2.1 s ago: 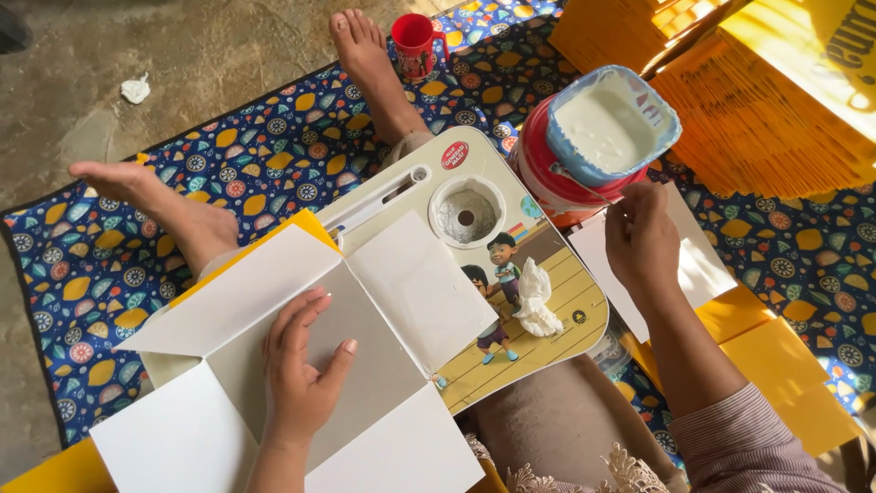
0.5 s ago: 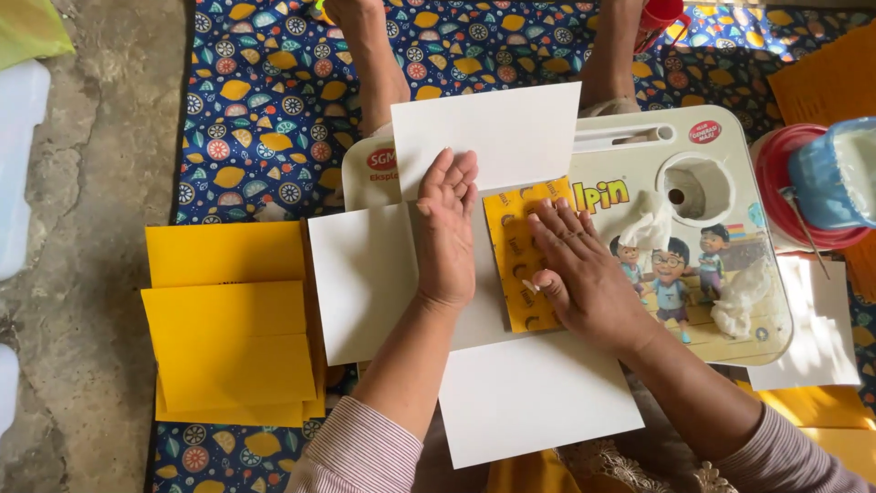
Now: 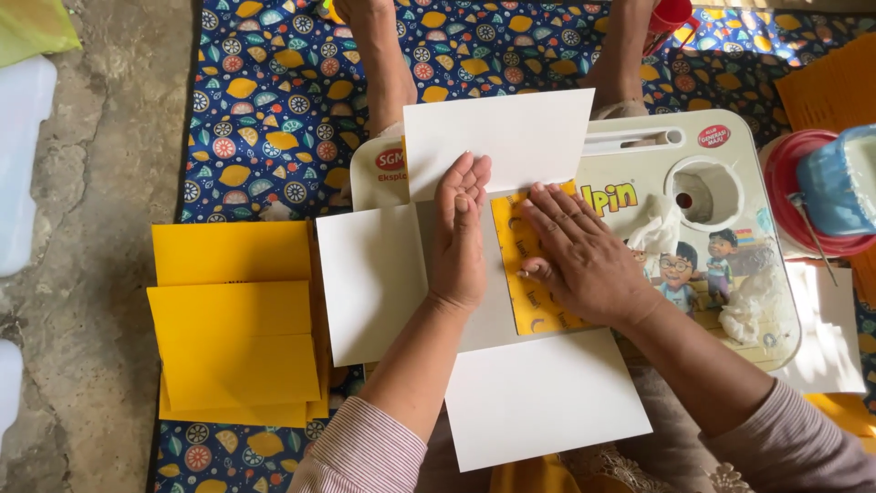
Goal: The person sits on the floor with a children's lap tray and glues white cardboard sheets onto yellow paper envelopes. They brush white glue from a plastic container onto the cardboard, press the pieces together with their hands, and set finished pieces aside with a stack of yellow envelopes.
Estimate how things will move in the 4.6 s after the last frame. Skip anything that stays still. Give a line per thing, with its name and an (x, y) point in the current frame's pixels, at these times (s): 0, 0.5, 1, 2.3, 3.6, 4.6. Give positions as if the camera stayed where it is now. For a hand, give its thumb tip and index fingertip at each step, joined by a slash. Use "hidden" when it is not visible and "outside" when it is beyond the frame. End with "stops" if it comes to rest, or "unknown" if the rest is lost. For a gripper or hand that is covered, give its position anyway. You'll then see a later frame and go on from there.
yellow patterned cardboard sheet with white flaps: (504, 268) (504, 271) (515, 275) (526, 284) (523, 292) (514, 299)
thin glue brush: (814, 240) (814, 240) (814, 240) (814, 240) hidden (848, 259)
left hand: (461, 198)/(470, 153) (481, 199)/(478, 157) (487, 202)/(480, 160) (497, 214)/(491, 170) (553, 360)/(532, 311) (548, 386)/(527, 335)
right hand: (523, 272)/(527, 202) (516, 287)/(543, 185) (488, 320)/(509, 202) (526, 324)/(507, 212) (593, 303)/(528, 243) outside

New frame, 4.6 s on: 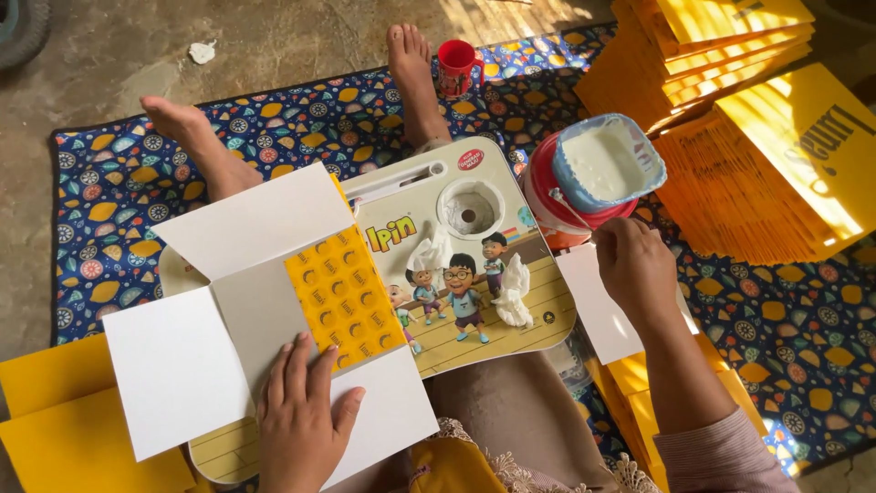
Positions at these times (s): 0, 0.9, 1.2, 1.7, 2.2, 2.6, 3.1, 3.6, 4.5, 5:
yellow patterned cardboard sheet with white flaps: (309, 323) (308, 316) (307, 314) (308, 302) (245, 347) (235, 352) (218, 358) (213, 364) (207, 362) (227, 360)
thin glue brush: (575, 218) (607, 171) (596, 179) (465, 216) (323, 257) (199, 291) (196, 295) (120, 339) (136, 462) (129, 339)
left hand: (358, 392)/(330, 352) (360, 386)/(331, 349) (361, 385)/(329, 347) (358, 377)/(329, 337) (255, 400)/(241, 359) (257, 417)/(224, 379) (238, 422)/(210, 384) (233, 424)/(208, 390) (227, 423)/(197, 384) (253, 418)/(218, 389)
right hand: (604, 238)/(608, 232) (645, 186)/(648, 189) (632, 197)/(634, 200) (649, 207)/(651, 227) unknown

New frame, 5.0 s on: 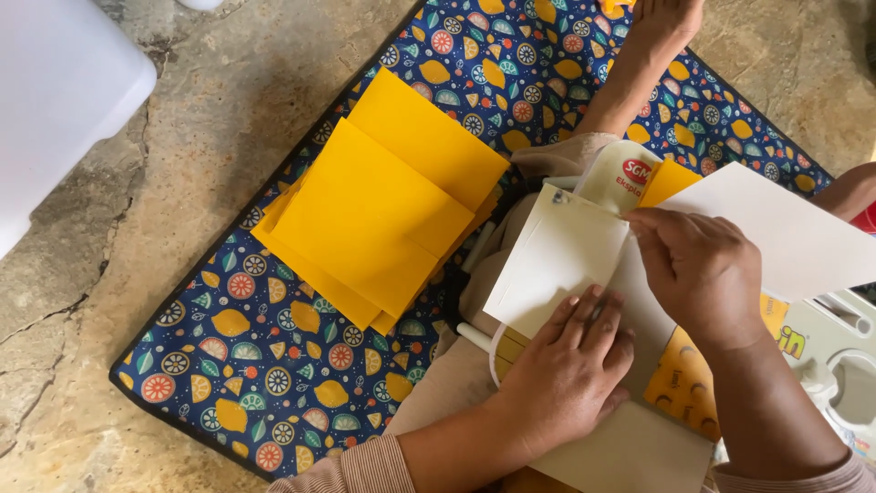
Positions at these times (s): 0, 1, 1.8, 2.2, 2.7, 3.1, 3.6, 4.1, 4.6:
yellow patterned cardboard sheet with white flaps: (671, 329) (688, 326) (685, 321) (686, 324) (689, 321) (687, 318) (690, 319) (691, 320) (710, 335)
thin glue brush: (594, 208) (547, 316) (600, 336) (610, 340) (592, 325) (564, 314) (564, 309) (563, 309) (690, 337)
left hand: (622, 386)/(623, 333) (632, 403)/(629, 381) (632, 395)/(633, 348) (632, 394)/(637, 349) (636, 399)/(639, 354) (634, 404)/(636, 366) (636, 402)/(644, 363) (642, 409)/(646, 368) (662, 420)/(662, 367)
right hand: (643, 226)/(640, 221) (611, 339)/(595, 329) (659, 357)/(649, 346) (673, 359)/(660, 347) (655, 351)/(641, 332) (625, 337)/(610, 326) (618, 333)/(607, 320) (615, 332)/(608, 319) (760, 371)/(746, 363)

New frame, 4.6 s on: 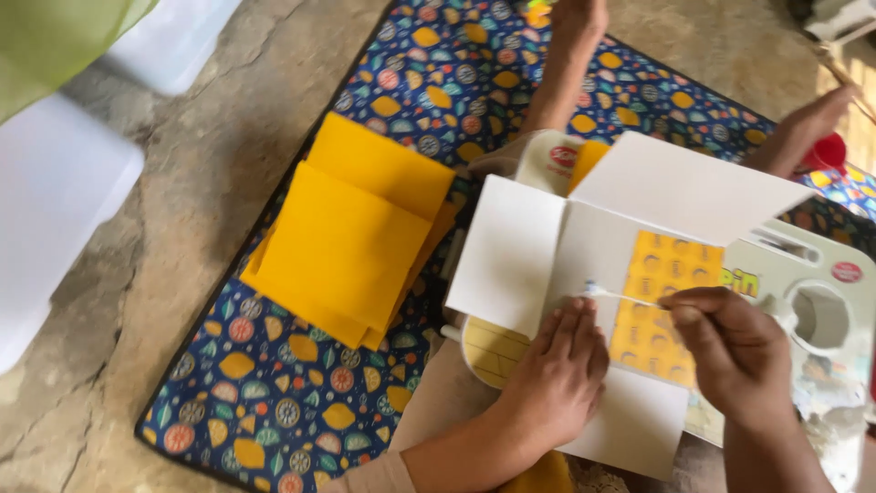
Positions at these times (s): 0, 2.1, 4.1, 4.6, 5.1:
yellow patterned cardboard sheet with white flaps: (630, 290) (640, 306) (660, 306) (633, 292) (629, 294)
thin glue brush: (626, 297) outside hidden (603, 223) (588, 210)
left hand: (604, 377)/(595, 329) (489, 270)/(493, 227) (660, 418)/(620, 353) (638, 407)/(601, 344) (627, 411)/(598, 344)
right hand: (683, 314)/(670, 309) (813, 433)/(827, 405) (826, 392)/(838, 388) (647, 245)/(646, 240) (633, 236)/(631, 228)

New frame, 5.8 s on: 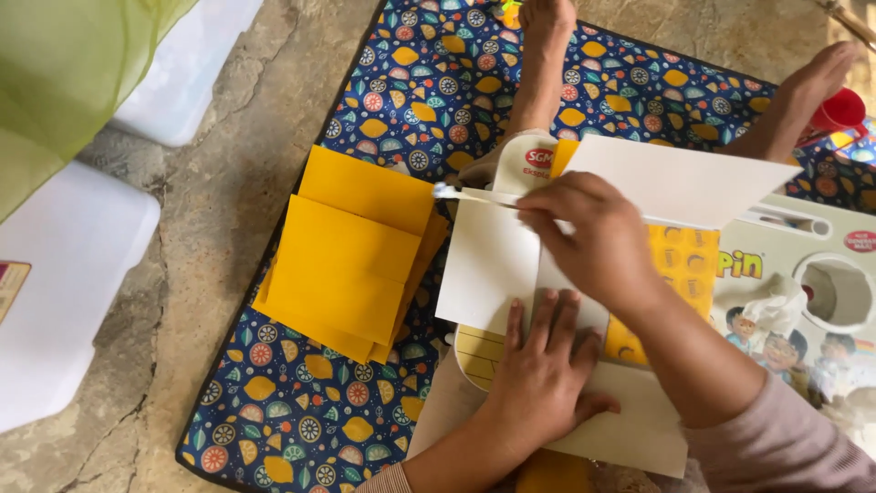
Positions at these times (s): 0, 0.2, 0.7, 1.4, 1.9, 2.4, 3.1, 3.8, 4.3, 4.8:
thin glue brush: (482, 199) (772, 265) outside outside outside outside stops
left hand: (625, 399)/(594, 332) (624, 390)/(587, 327) (588, 347)/(561, 308) (583, 346)/(565, 309) (460, 337)/(453, 319) (476, 290)/(463, 232) (541, 297)/(555, 249) (593, 316)/(607, 243) (598, 316)/(601, 232) (595, 297)/(595, 229)
right hand: (527, 214)/(525, 205) (803, 311)/(810, 295) outside outside outside outside (693, 356)/(681, 281) (638, 366)/(644, 279) (594, 362)/(611, 271) (554, 460)/(567, 343)

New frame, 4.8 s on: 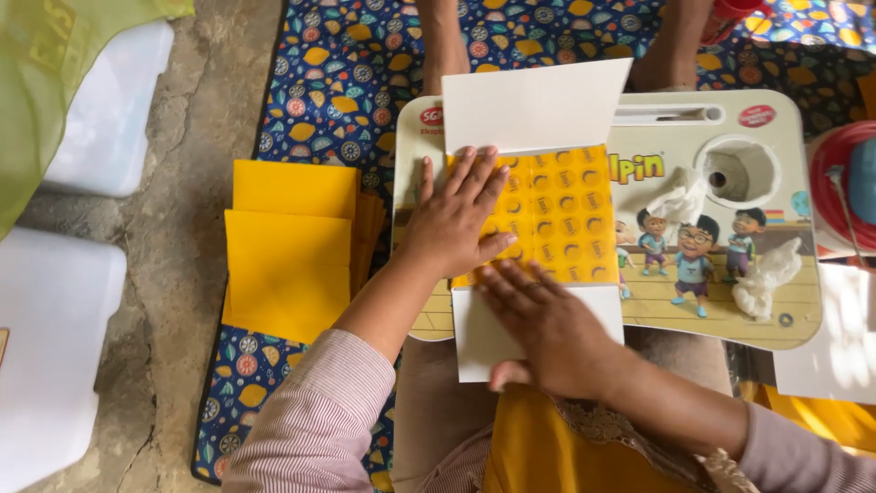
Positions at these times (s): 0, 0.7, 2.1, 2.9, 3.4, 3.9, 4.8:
yellow patterned cardboard sheet with white flaps: (531, 219) (511, 241) (531, 237) (530, 235) (519, 236) (525, 237) (540, 238)
thin glue brush: (849, 215) (849, 215) outside outside (649, 168) (621, 125) (553, 80)
left hand: (513, 232)/(501, 168) (496, 256)/(480, 185) (523, 205)/(511, 177) (561, 218)/(543, 166) (575, 204)/(549, 155) (571, 200)/(546, 153) (560, 201)/(534, 149)
right hand: (486, 387)/(482, 279) (703, 397)/(674, 354) outside outside (706, 179)/(694, 170) (656, 133)/(657, 126) (588, 85)/(580, 79)

